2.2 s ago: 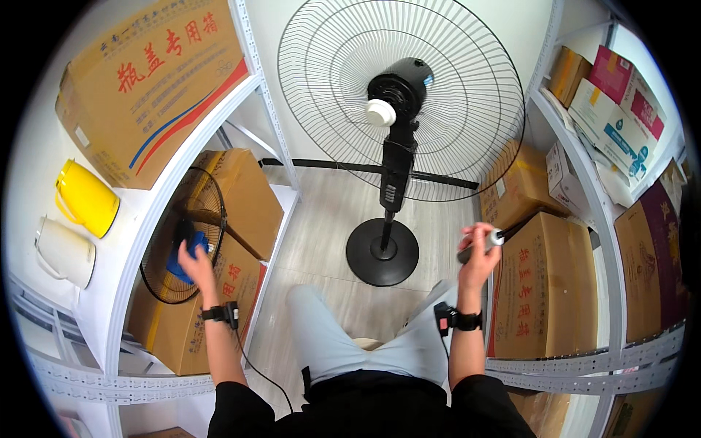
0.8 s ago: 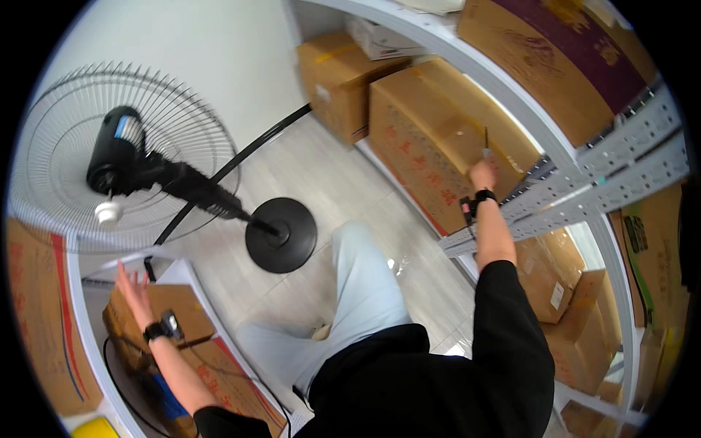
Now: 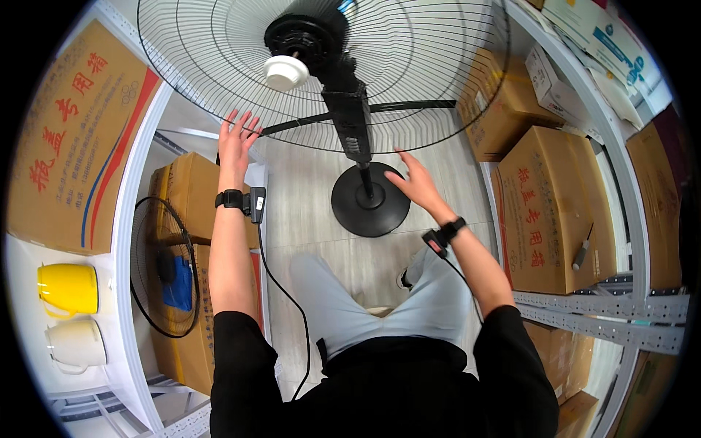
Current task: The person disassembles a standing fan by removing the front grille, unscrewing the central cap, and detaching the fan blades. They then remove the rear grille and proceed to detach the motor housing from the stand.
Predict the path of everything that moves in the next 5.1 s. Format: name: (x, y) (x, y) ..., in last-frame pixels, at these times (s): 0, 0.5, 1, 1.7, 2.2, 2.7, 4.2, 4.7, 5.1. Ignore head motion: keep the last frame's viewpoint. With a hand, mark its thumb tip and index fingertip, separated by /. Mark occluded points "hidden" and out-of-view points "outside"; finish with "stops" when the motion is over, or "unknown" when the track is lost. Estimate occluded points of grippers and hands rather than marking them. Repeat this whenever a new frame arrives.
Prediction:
white plastic fan cap: (286, 73) (286, 73) (286, 73) (286, 73) (286, 73) (286, 73) (352, 90) (376, 87) (392, 84)
black standing fan body: (348, 109) (351, 107) (354, 109) (345, 108) (341, 110) (361, 122) (339, 154) (351, 146) (341, 149)
large black wire rear grille: (320, 42) (326, 42) (331, 55) (316, 44) (319, 52) (335, 64) (320, 52) (332, 49) (320, 61)
left hand: (240, 118)/(237, 111) (239, 123)/(238, 116) (237, 122)/(236, 120) (235, 131)/(236, 127) (340, 145)/(325, 116) (360, 140)/(352, 128) (152, 112)/(121, 99) (159, 117)/(161, 93) (168, 144)/(164, 114)
right hand: (390, 174)/(400, 150) (357, 128)/(363, 108) (485, 106)/(486, 84) (473, 79)/(471, 63) (475, 98)/(476, 82) (497, 86)/(492, 74) (355, 114)/(358, 69) (370, 106)/(388, 67) (384, 98)/(412, 56)

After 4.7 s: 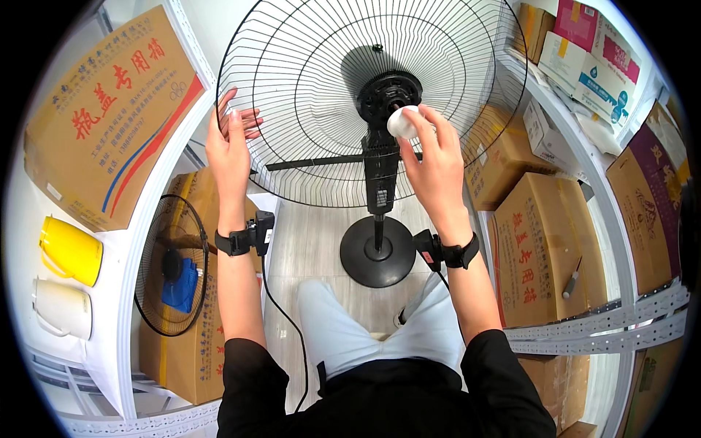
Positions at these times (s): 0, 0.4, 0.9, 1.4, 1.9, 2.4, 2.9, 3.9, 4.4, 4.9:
white plastic fan cap: (404, 123) (418, 121) (431, 117) (427, 117) stops
large black wire rear grille: (377, 91) (370, 97) stops
left hand: (233, 109)/(235, 92) (244, 129)/(242, 106) (261, 146)/(249, 114) (265, 150)/(243, 117) (278, 166)/(243, 135) (279, 168)/(241, 137) (281, 170)/(242, 138) stops
right hand: (398, 137)/(414, 109) (408, 132)/(430, 102) (421, 130)/(438, 108) (430, 130)/(443, 108) (427, 126)/(437, 104) (425, 124)/(440, 104) (421, 126)/(436, 102) stops

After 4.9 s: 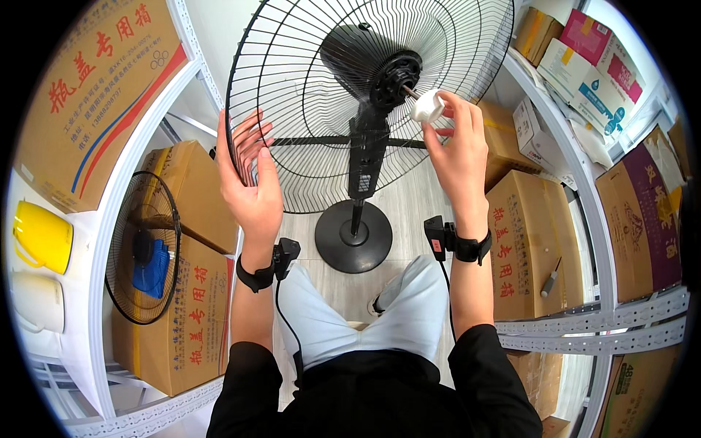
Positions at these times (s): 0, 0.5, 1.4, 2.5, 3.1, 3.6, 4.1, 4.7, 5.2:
right hand: (427, 118)/(445, 95) (432, 121)/(449, 98) (431, 110)/(447, 95) (433, 118)/(450, 99) (426, 116)/(449, 98) (430, 117)/(451, 99) (430, 118)/(449, 100) (425, 118)/(448, 94) (419, 130)/(442, 94)

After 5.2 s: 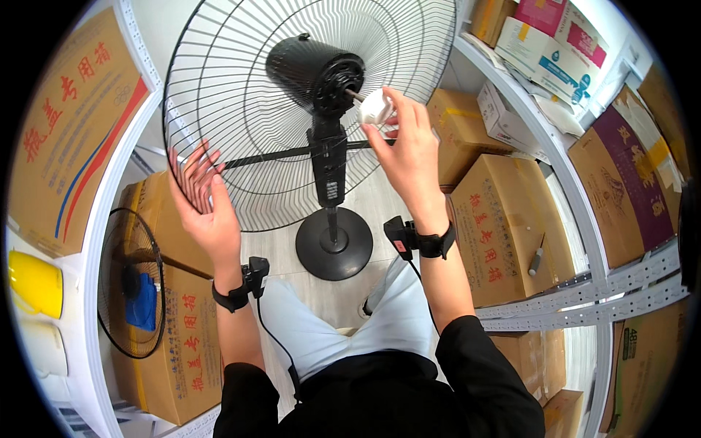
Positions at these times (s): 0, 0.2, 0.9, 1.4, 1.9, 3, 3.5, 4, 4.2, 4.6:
white plastic fan cap: (376, 107) (384, 105) (385, 107) (391, 107) (384, 109) (382, 108) (386, 108) (390, 108) (393, 107) (396, 109)
right hand: (368, 131)/(386, 91) (368, 131)/(389, 86) (360, 136)/(382, 88) (363, 133)/(388, 91) (353, 131)/(386, 90) (350, 132)/(379, 74) (354, 129)/(372, 86) (356, 120)/(383, 92) (357, 117)/(384, 102) (360, 127)/(387, 90)

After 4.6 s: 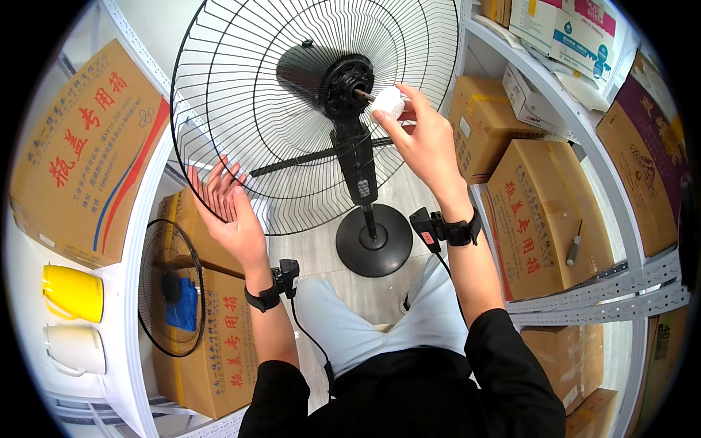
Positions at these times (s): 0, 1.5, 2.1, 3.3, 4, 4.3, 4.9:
white plastic fan cap: (388, 105) (387, 106) (477, 174) (562, 235) stops
left hand: (236, 185)/(193, 166) (236, 186)/(192, 166) (224, 186)/(178, 175) (177, 145)/(160, 119) (206, 206)/(193, 179) (202, 193)/(191, 169) (180, 156)/(181, 138)
right hand: (375, 125)/(397, 84) (386, 121)/(405, 103) (472, 182)/(480, 180) (435, 203)/(434, 189) (394, 168)/(391, 173) (397, 167)/(395, 174) (401, 176)/(400, 185)

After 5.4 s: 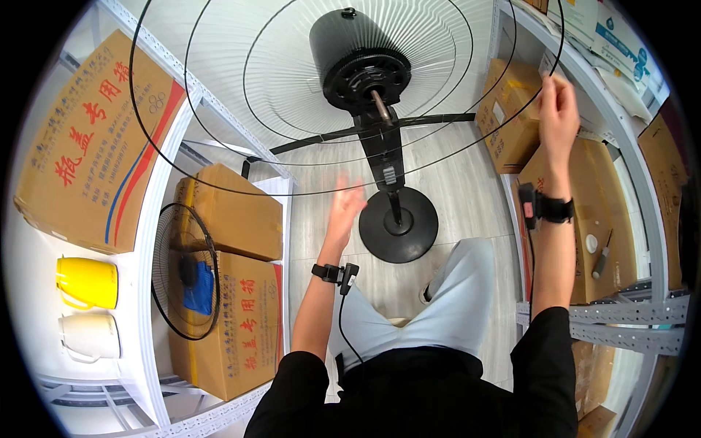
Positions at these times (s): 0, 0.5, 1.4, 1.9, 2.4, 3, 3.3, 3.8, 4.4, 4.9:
black plastic lock nut: (371, 90) (371, 90) (379, 86) (374, 85) (375, 90) (369, 89) (374, 91) (368, 94) (376, 97) (481, 150)
left hand: (351, 194)/(334, 175) (258, 185)/(235, 176) (296, 199)/(276, 175) (299, 197)/(279, 175) (303, 201)/(284, 177) (301, 200)/(282, 176) (302, 201)/(283, 177) (300, 201)/(281, 177) (300, 201)/(282, 177) (252, 180)/(252, 159)
right hand: (543, 84)/(543, 80) (491, 130)/(503, 120) (365, 83)/(404, 85) (362, 77)/(403, 86) (359, 93)/(409, 73) (348, 103)/(404, 67) (359, 95)/(404, 74) (357, 88)/(402, 67) (365, 97)/(401, 68) (493, 133)/(485, 127)

